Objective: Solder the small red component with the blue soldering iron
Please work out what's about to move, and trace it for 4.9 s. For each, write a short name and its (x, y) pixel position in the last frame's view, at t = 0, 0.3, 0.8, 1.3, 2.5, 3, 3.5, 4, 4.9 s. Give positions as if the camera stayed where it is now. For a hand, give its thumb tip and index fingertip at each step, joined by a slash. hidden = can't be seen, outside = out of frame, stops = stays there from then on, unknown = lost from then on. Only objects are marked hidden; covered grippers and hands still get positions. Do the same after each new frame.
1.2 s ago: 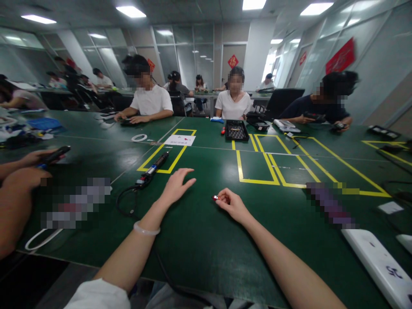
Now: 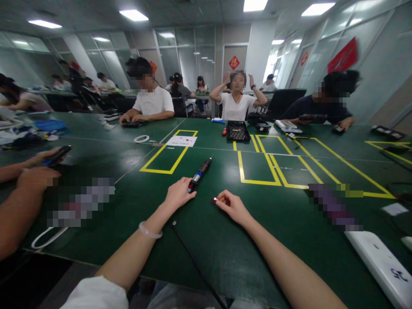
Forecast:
black and blue corded pen-shaped tool: (200, 174) (220, 184) (223, 186) (223, 183) (152, 167) stops
small red component: (214, 200) (215, 201) (213, 199) (209, 197) hidden (198, 185) (215, 201) (217, 199) (215, 202)
left hand: (195, 192)/(193, 181) (211, 205)/(214, 190) (215, 209)/(218, 191) (212, 201)/(213, 187) (147, 178)/(143, 179) (197, 185)/(201, 183) (217, 200)/(221, 192) (218, 202)/(219, 199) (156, 182)/(149, 174)

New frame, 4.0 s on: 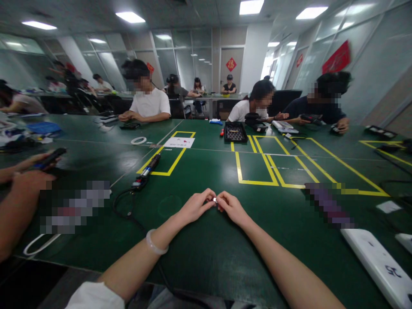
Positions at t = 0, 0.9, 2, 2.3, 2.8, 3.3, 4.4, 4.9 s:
black and blue corded pen-shaped tool: (148, 170) (150, 170) (225, 188) (225, 188) (226, 187) (187, 174) (154, 169) (153, 171)
small red component: (214, 200) (212, 203) (212, 202) (212, 201) (193, 192) (178, 186) hidden (212, 202)
left hand: (215, 203)/(216, 200) (153, 184)/(146, 176) (213, 211)/(218, 193) (215, 210)/(218, 192) (215, 205)/(218, 189) (180, 189)/(179, 176) (151, 175)/(148, 175) (213, 201)/(219, 192)
right hand: (217, 199)/(217, 202) (213, 205)/(215, 202) (215, 207)/(220, 203) (215, 204)/(218, 205) (218, 203)/(217, 201) (219, 204)/(217, 201) (216, 204)/(216, 206) (214, 210)/(212, 201)

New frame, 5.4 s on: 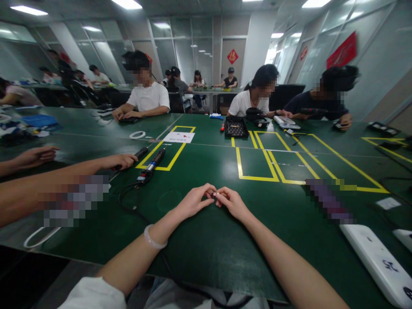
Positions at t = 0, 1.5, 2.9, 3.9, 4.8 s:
black and blue corded pen-shaped tool: (152, 166) (186, 168) (223, 182) (147, 164) (146, 163)
small red component: (214, 196) (213, 197) (211, 196) hidden (203, 184)
left hand: (215, 200)/(217, 193) (184, 184)/(181, 172) (213, 201)/(215, 186) (145, 177)/(140, 174) (202, 186)/(207, 183)

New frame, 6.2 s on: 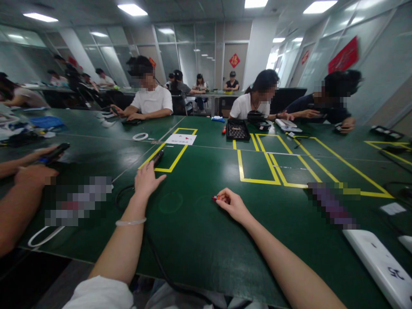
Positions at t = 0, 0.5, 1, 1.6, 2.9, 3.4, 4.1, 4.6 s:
black and blue corded pen-shaped tool: (154, 161) (152, 167) (193, 171) (221, 183) (223, 182) (218, 181) (158, 169) (155, 166)
small red component: (214, 198) (213, 199) (213, 200) (217, 198) (214, 195) (207, 195) (146, 181) (144, 176)
left hand: (166, 174)/(155, 161) (156, 180)/(149, 173) (191, 188)/(188, 176) (213, 203)/(216, 187) (218, 201)/(218, 186) (211, 198)/(210, 187) (152, 182)/(148, 175) (148, 177)/(144, 178)

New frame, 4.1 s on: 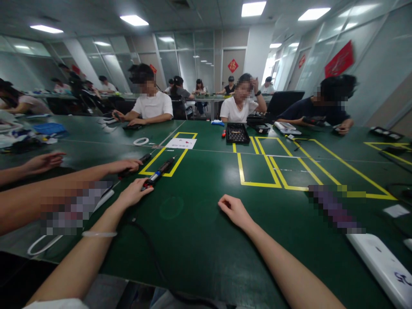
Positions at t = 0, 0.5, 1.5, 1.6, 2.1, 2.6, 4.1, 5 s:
black and blue corded pen-shaped tool: (158, 174) (155, 172) (154, 175) (154, 175) (154, 175) (155, 174) (220, 186) (183, 178)
small red component: (147, 186) (145, 181) (220, 201) (218, 201) (217, 200) (216, 202) (214, 199) (172, 190)
left hand: (152, 188)/(149, 180) (148, 182)/(145, 184) (220, 202)/(221, 201) (218, 202)/(220, 200) (212, 199)/(214, 194) (149, 190)/(144, 179) (215, 208)/(217, 192) (176, 193)/(175, 181)

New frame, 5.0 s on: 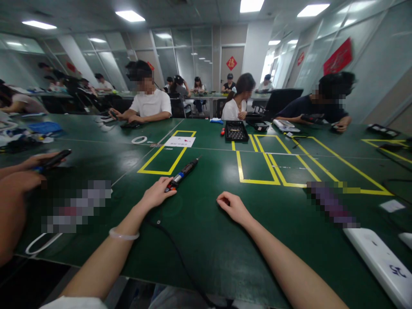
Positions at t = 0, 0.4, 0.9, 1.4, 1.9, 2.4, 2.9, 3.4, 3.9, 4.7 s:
black and blue corded pen-shaped tool: (182, 175) (150, 169) (153, 169) (153, 169) (153, 169) (153, 169) (157, 169) (206, 178) (222, 185) (205, 177)
small red component: (171, 188) (143, 182) (156, 172) (216, 201) (217, 198) (214, 200) (214, 200) (216, 198) (213, 199) (191, 189)
left hand: (175, 190)/(174, 179) (147, 184)/(142, 175) (160, 175)/(159, 173) (218, 200)/(221, 192) (216, 201)/(218, 199) (186, 182)/(183, 172) (158, 185)/(151, 176) (203, 196)/(200, 182) (213, 206)/(216, 189) (194, 193)/(196, 179)

